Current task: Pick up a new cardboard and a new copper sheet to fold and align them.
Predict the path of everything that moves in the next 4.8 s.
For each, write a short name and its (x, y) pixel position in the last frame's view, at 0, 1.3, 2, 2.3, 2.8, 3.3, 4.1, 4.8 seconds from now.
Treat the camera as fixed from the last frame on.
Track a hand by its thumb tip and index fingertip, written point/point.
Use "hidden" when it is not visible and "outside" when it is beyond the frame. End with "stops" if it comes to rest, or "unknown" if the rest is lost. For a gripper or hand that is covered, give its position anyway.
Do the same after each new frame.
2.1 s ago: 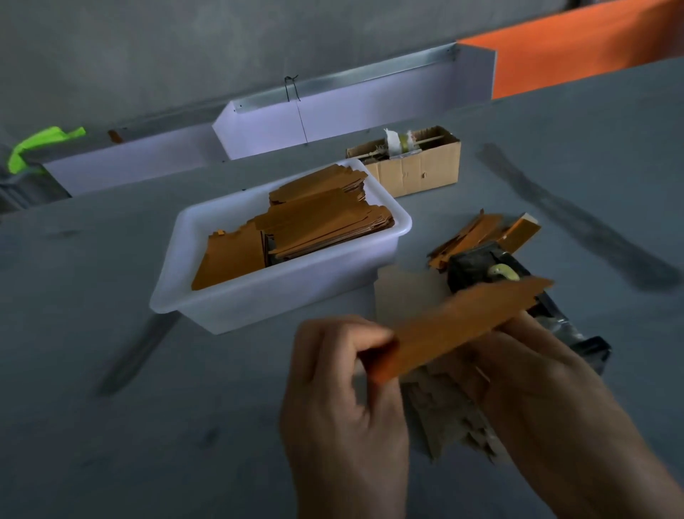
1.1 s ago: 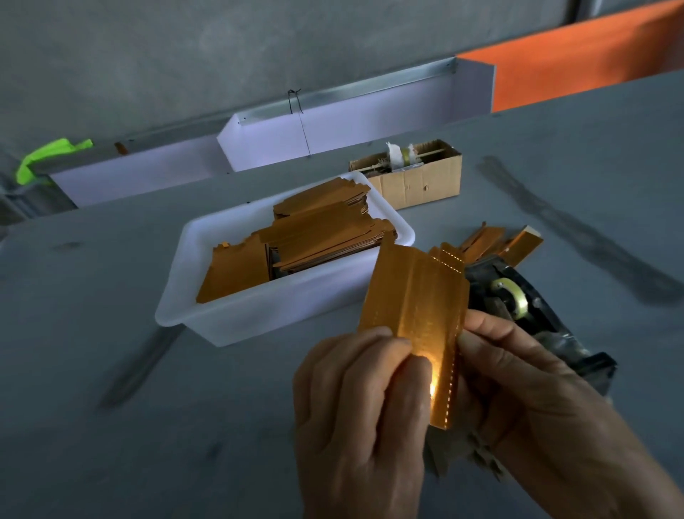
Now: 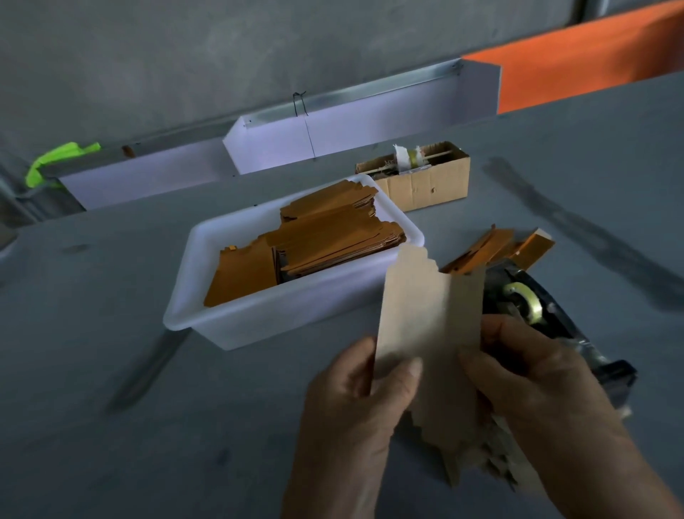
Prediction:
copper-foil cardboard box blank: (431, 348) (445, 378) (444, 364) (453, 361) (469, 331) (427, 386) (406, 388) (405, 383)
left hand: (428, 373)/(427, 333) (487, 429)/(471, 384) (459, 409)/(448, 381) (462, 394)/(452, 366) (455, 416)/(454, 351) (409, 351)/(423, 351) (431, 386)/(425, 354) (432, 375)/(443, 360)
right hand: (455, 352)/(439, 330) (472, 334)/(446, 348) (467, 317)/(452, 347) (462, 339)/(443, 341) (460, 342)/(435, 339) (476, 351)/(459, 315) (416, 373)/(424, 363) (431, 374)/(435, 384)

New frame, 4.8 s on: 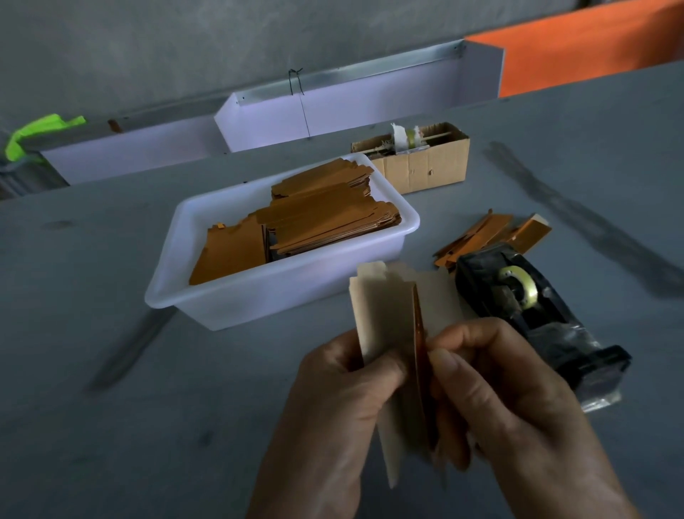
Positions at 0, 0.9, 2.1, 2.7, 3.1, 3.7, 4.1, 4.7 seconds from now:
copper-foil cardboard box blank: (395, 364) (446, 376) (458, 387) (457, 351) (457, 361) (457, 395) (472, 402) (502, 405)
left hand: (425, 357)/(436, 342) (470, 377)/(454, 338) (463, 370)/(445, 338) (451, 376)/(447, 399) (454, 390)/(453, 383) (454, 391)/(464, 372) (466, 410)/(468, 397) (506, 381)/(503, 392)
right hand: (424, 354)/(428, 366) (460, 351)/(437, 348) (460, 336)/(432, 327) (453, 329)/(418, 325) (454, 332)/(435, 347) (470, 324)/(460, 369) (482, 329)/(451, 349) (561, 340)/(567, 343)

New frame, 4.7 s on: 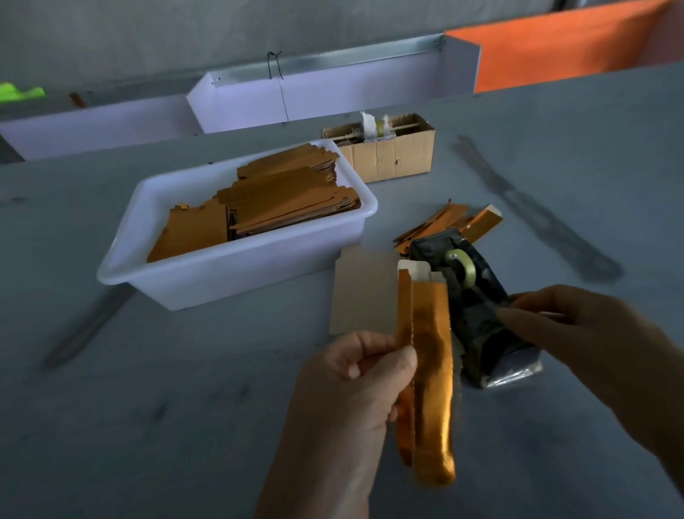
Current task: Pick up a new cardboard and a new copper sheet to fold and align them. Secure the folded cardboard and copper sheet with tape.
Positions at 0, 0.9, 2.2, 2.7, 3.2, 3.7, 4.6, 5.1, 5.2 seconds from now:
copper-foil cardboard box blank: (426, 369) (510, 361) (509, 344) (526, 361) (537, 375) (522, 378) (469, 368) (433, 206) (422, 218)
left hand: (431, 348)/(428, 358) (496, 332)/(507, 341) (507, 320)/(515, 324) (524, 326)/(530, 326) (539, 344)/(555, 343) (514, 331)/(539, 352) (451, 342)/(461, 336) (356, 310)/(336, 326) (354, 314)/(347, 330)
right hand: (491, 315)/(497, 318) (521, 329)/(518, 345) (565, 347)/(560, 356) (550, 357)/(527, 340) (565, 369)/(556, 269) (503, 359)/(521, 278) (476, 358)/(451, 323) (450, 188)/(453, 196) (461, 202)/(465, 207)

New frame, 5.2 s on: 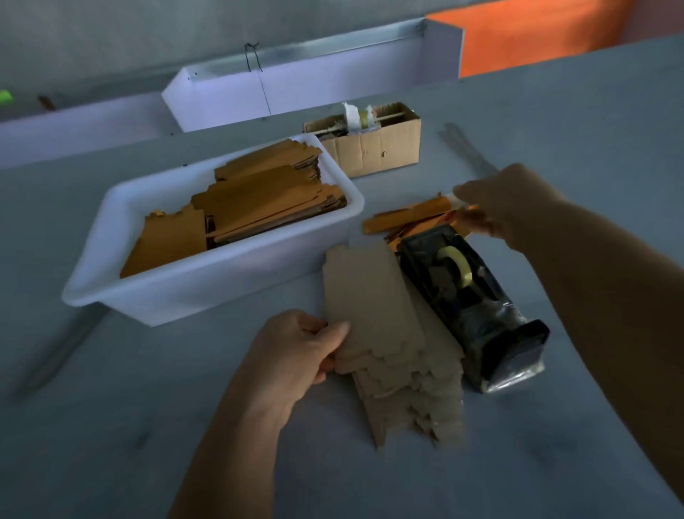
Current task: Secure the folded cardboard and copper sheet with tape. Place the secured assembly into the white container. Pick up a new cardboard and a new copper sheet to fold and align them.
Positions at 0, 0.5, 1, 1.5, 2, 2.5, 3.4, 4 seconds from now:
copper-foil cardboard box blank: (371, 300) (334, 275) (390, 304) (390, 317) (362, 368) (361, 345) (355, 333) (373, 333)
left hand: (345, 320)/(339, 337) (313, 299)/(318, 300) (397, 353)/(386, 307) (403, 317)/(392, 301) (389, 314)/(389, 278) (382, 342)/(358, 297) (376, 327)/(367, 300) (405, 345)/(402, 341)
right hand: (452, 195)/(456, 199) (477, 259)/(459, 239) (449, 355)/(418, 349) (447, 347)/(419, 335) (371, 316)/(350, 291) (391, 317)/(388, 294) (367, 369)/(376, 324) (367, 369)/(344, 332)

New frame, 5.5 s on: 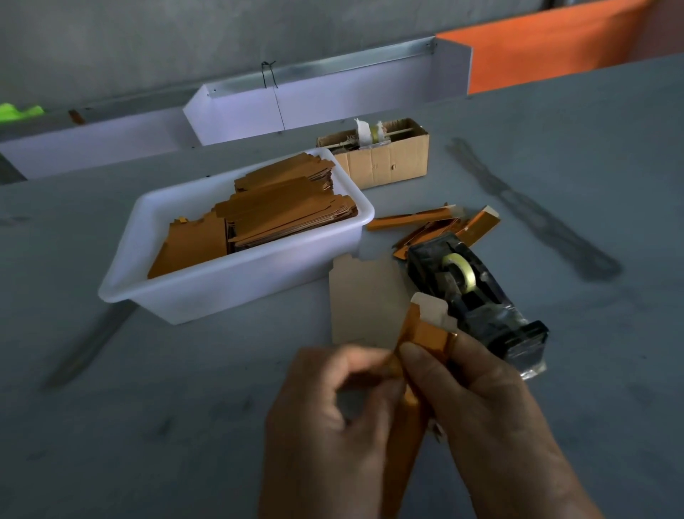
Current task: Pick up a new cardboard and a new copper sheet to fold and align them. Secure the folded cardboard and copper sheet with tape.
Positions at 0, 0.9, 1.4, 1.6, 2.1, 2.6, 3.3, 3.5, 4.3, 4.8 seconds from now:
copper-foil cardboard box blank: (415, 391) (473, 389) (511, 370) (513, 373) (524, 362) (521, 354) (503, 369) (502, 373) (503, 381) (485, 367)
left hand: (405, 369)/(417, 374) (462, 361)/(460, 376) (495, 348)/(497, 365) (498, 354)/(503, 372) (505, 335)/(505, 349) (507, 332)/(511, 343) (497, 353)/(506, 354) (496, 363)/(514, 368) (485, 355)/(518, 383) (460, 350)/(488, 365)
right hand: (392, 350)/(386, 357) (505, 319)/(503, 326) (505, 308)/(496, 328) (530, 334)/(528, 356) (513, 351)/(520, 365) (551, 338)/(554, 349) (507, 364)/(481, 333) (494, 364)/(498, 295) (488, 367)/(513, 348) (467, 372)/(517, 325)

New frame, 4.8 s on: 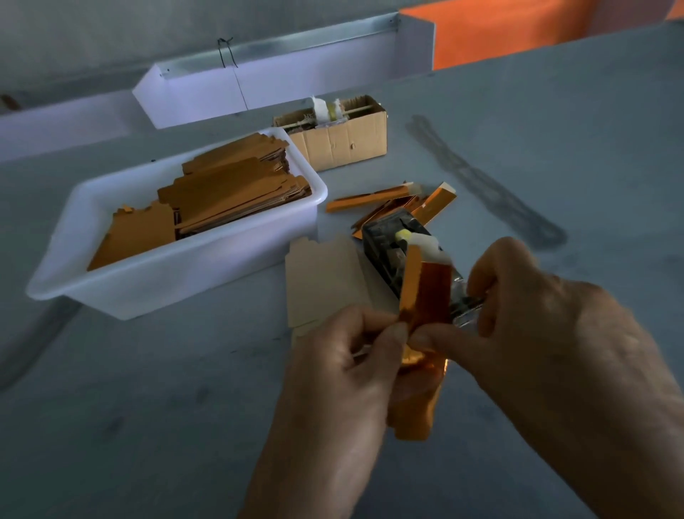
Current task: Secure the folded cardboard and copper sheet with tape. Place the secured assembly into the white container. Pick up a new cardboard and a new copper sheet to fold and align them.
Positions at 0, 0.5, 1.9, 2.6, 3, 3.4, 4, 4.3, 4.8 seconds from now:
copper-foil cardboard box blank: (423, 337) (399, 210) (412, 202) stops
copper-foil cardboard box blank: (327, 280) (327, 280) (272, 269) (321, 275) (333, 287) (341, 287) (314, 335) (306, 304) (304, 319)
left hand: (403, 323)/(428, 335) (302, 291)/(278, 288) (258, 287)/(275, 294) (285, 315)/(297, 292) (307, 299)/(325, 290) (318, 297)/(313, 274) (336, 281)/(337, 270) (282, 305)/(280, 267) (324, 306)/(311, 284)
right hand: (403, 343)/(456, 294) (399, 196)/(412, 194) (407, 283)/(393, 262) (380, 322)/(362, 315) (377, 321)/(362, 317) (383, 317)/(371, 318) (330, 295)/(317, 279) (342, 271)/(343, 274) (337, 317)/(345, 316)

